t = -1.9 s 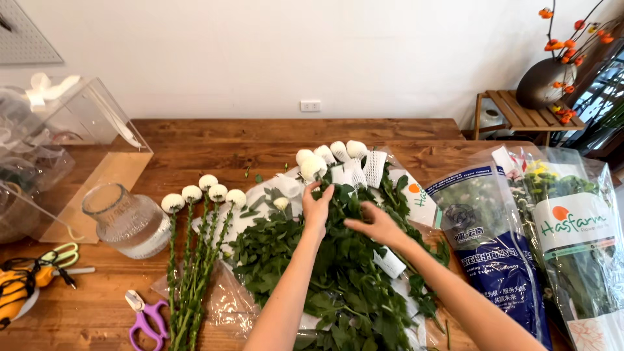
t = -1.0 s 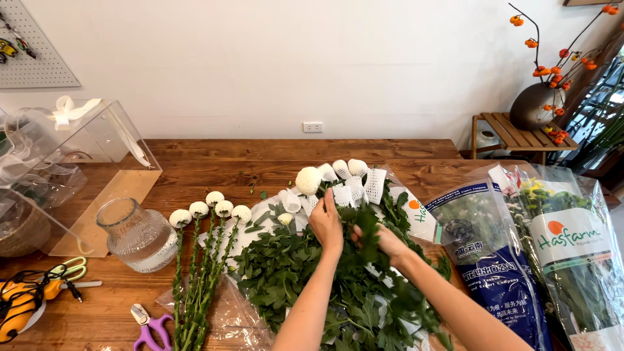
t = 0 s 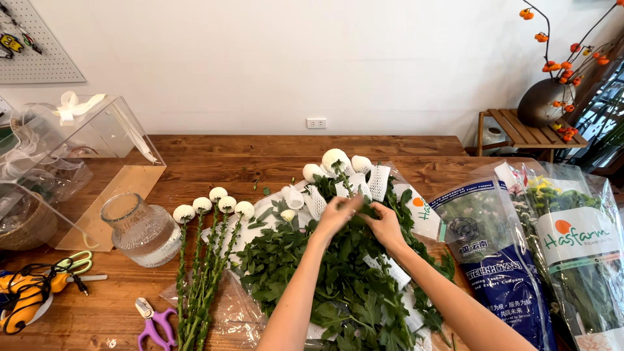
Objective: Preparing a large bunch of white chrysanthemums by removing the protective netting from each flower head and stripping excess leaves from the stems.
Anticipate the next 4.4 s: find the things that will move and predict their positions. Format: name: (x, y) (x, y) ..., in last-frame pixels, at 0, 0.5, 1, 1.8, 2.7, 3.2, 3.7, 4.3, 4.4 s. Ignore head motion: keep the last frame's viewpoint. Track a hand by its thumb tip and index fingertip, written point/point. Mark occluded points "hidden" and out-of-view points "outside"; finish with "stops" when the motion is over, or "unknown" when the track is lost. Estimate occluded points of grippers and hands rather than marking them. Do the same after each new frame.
white chrysanthemum stem: (369, 224) (373, 224) (366, 222) (333, 221) (370, 217) (372, 221) (368, 227) (335, 219) (315, 220)
left hand: (358, 209)/(351, 202) (378, 217)/(372, 224) (354, 188)/(341, 185) (306, 162)/(305, 168) (368, 215)/(369, 228) (364, 206)/(364, 224) (365, 211)/(361, 225) (335, 175)/(336, 183) (304, 171)/(311, 176)
right hand: (360, 214)/(362, 212) (365, 195)/(365, 193) (369, 180)/(364, 186) (357, 243)/(354, 237) (377, 209)/(369, 231) (375, 203)/(362, 221) (373, 202)/(364, 210) (330, 212)/(328, 208) (321, 216)/(315, 224)

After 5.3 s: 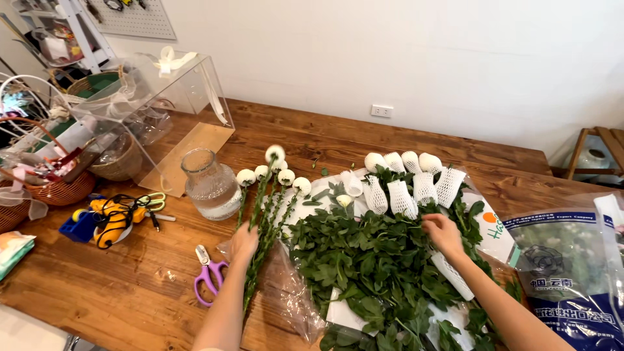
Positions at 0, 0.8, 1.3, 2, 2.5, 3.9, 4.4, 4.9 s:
white chrysanthemum stem: (429, 222) (434, 218) (437, 248) (394, 242) (397, 237) (438, 228) (435, 235) (451, 239)
white foam net sleeve: (375, 162) (383, 137) (357, 160) (344, 176) (361, 160) hidden hidden hidden
left hand: (258, 228)/(251, 225) (335, 191)/(329, 187) (371, 158)/(351, 151) (340, 166)/(337, 166) (338, 164)/(339, 167) (371, 152)/(372, 161) (397, 178)/(396, 179) (386, 163)/(393, 166)
right hand: (424, 221)/(422, 216) (434, 241)/(441, 246) (458, 285)/(456, 286) (343, 172)/(334, 163) (374, 153)/(376, 152) (415, 199)/(427, 213) (412, 203)/(420, 221) (428, 206)/(425, 220)

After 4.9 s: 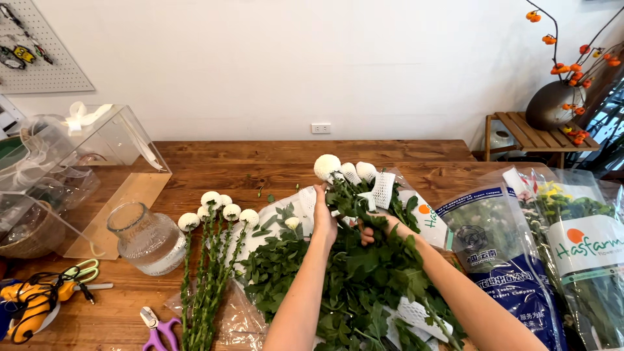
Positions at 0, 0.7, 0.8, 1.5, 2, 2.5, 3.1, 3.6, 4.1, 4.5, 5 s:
white chrysanthemum stem: (378, 239) (371, 243) (367, 243) (385, 230) (379, 237) (383, 234) (383, 236) (378, 231) (358, 241) (349, 240) (344, 240)
left hand: (314, 180)/(325, 181) (320, 191)/(332, 199) (320, 196)/(332, 203) (339, 208)/(344, 221) (336, 176)/(344, 182) (378, 198)/(364, 199) (377, 227)/(370, 233) (355, 185)/(352, 196) (334, 179)/(350, 187) (303, 180)/(320, 189) (315, 188)/(321, 191)
right hand: (363, 211)/(364, 225) (358, 212)/(354, 217) (354, 210)/(353, 221) (362, 197)/(366, 208) (362, 208)/(365, 214) (369, 193)/(362, 190) (372, 194)/(368, 198) (364, 185)/(363, 180) (358, 223)/(351, 225) (365, 235)/(387, 255) (336, 256)/(347, 218)

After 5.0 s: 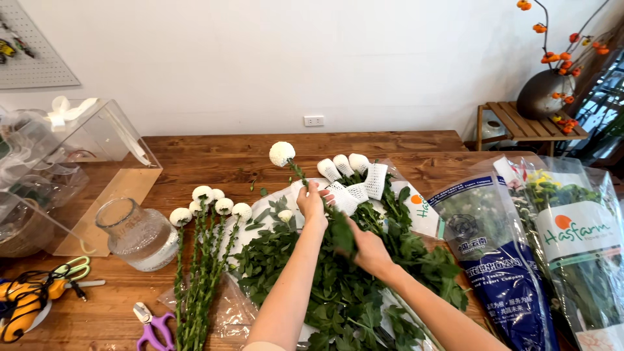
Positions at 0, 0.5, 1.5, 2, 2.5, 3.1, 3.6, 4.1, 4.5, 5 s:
white chrysanthemum stem: (341, 234) (347, 222) (333, 212) (280, 221) (184, 285) (186, 287) (174, 295) stops
white foam net sleeve: (329, 170) (329, 170) (329, 170) (329, 170) (329, 170) (329, 170) (329, 170) (329, 170) (329, 170) (332, 147)
left hand: (311, 182)/(317, 185) (287, 189)/(291, 195) (331, 190)/(344, 200) (277, 190)/(286, 202) (186, 264)/(188, 271) (194, 283)/(179, 279) (346, 247)/(337, 237) (344, 252)/(332, 249) (340, 251)/(327, 248) (342, 256)/(329, 253)
right hand: (333, 251)/(343, 212) (378, 222)/(382, 226) (339, 226)/(337, 232) (297, 283)/(297, 272) (318, 270)/(318, 264) (323, 273)/(321, 266) (356, 252)/(349, 249) (376, 224)/(370, 221) (370, 241)/(369, 235) (377, 216)/(379, 216)

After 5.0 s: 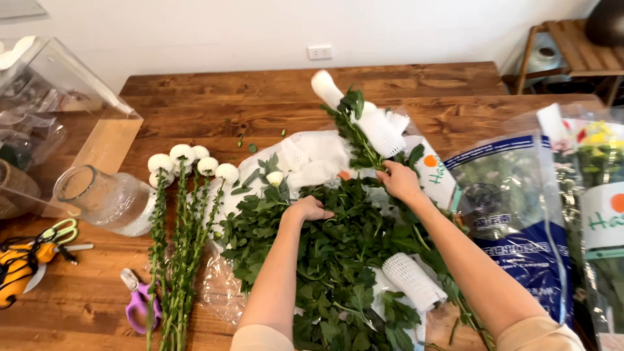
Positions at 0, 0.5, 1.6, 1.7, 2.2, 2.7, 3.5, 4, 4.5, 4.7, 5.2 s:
white chrysanthemum stem: (395, 185) (393, 201) (372, 256) (372, 259) (350, 269) (357, 267) (360, 274) (363, 258) (352, 237) (359, 233) (353, 229)
white foam net sleeve: (328, 89) (278, 77) (326, 171) (326, 162) (312, 209) (319, 227) (363, 184) (359, 214) stops
left hand: (335, 215)/(324, 210) (348, 150)/(331, 148) (384, 240)/(380, 239) (382, 247)/(375, 243) (310, 174)/(309, 165) (323, 192)/(318, 192) (326, 211)/(312, 211) (339, 195)/(323, 195) (321, 163)/(318, 165) (323, 171)/(327, 176) (324, 183)/(328, 189)
right hand: (376, 174)/(380, 173) (366, 191)/(368, 180) (315, 185)/(335, 138) (317, 182)/(323, 130) (297, 206)/(300, 171) (324, 196)/(325, 194) (401, 166)/(403, 167) (344, 239)/(343, 231) (333, 192)/(331, 194) (341, 188)/(335, 192) (335, 183)/(332, 187)

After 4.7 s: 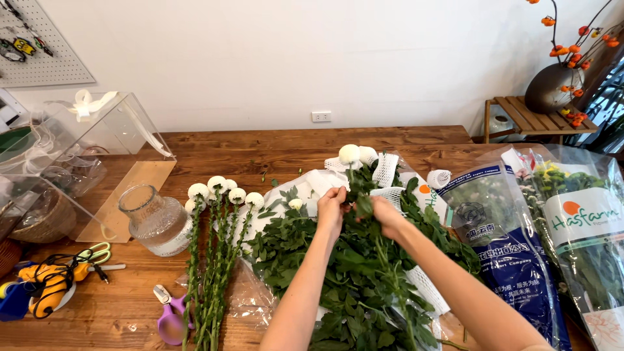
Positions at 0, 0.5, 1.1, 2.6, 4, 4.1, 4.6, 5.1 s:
white chrysanthemum stem: (377, 239) (371, 237) (372, 239) (381, 236) (367, 238) (366, 239) (378, 238) (396, 213)
left hand: (345, 188)/(348, 192) (345, 199)/(348, 204) (347, 184)/(346, 194) (363, 185)/(363, 195) (358, 223)/(358, 235) (356, 221)/(352, 232) (365, 201)/(360, 216) (346, 217)/(350, 227)
right hand: (360, 202)/(354, 206) (354, 198)/(350, 205) (363, 189)/(355, 206) (360, 191)/(355, 192) (382, 171)/(378, 172) (379, 173)/(375, 173) (394, 161)/(392, 162) (434, 156)/(437, 158)

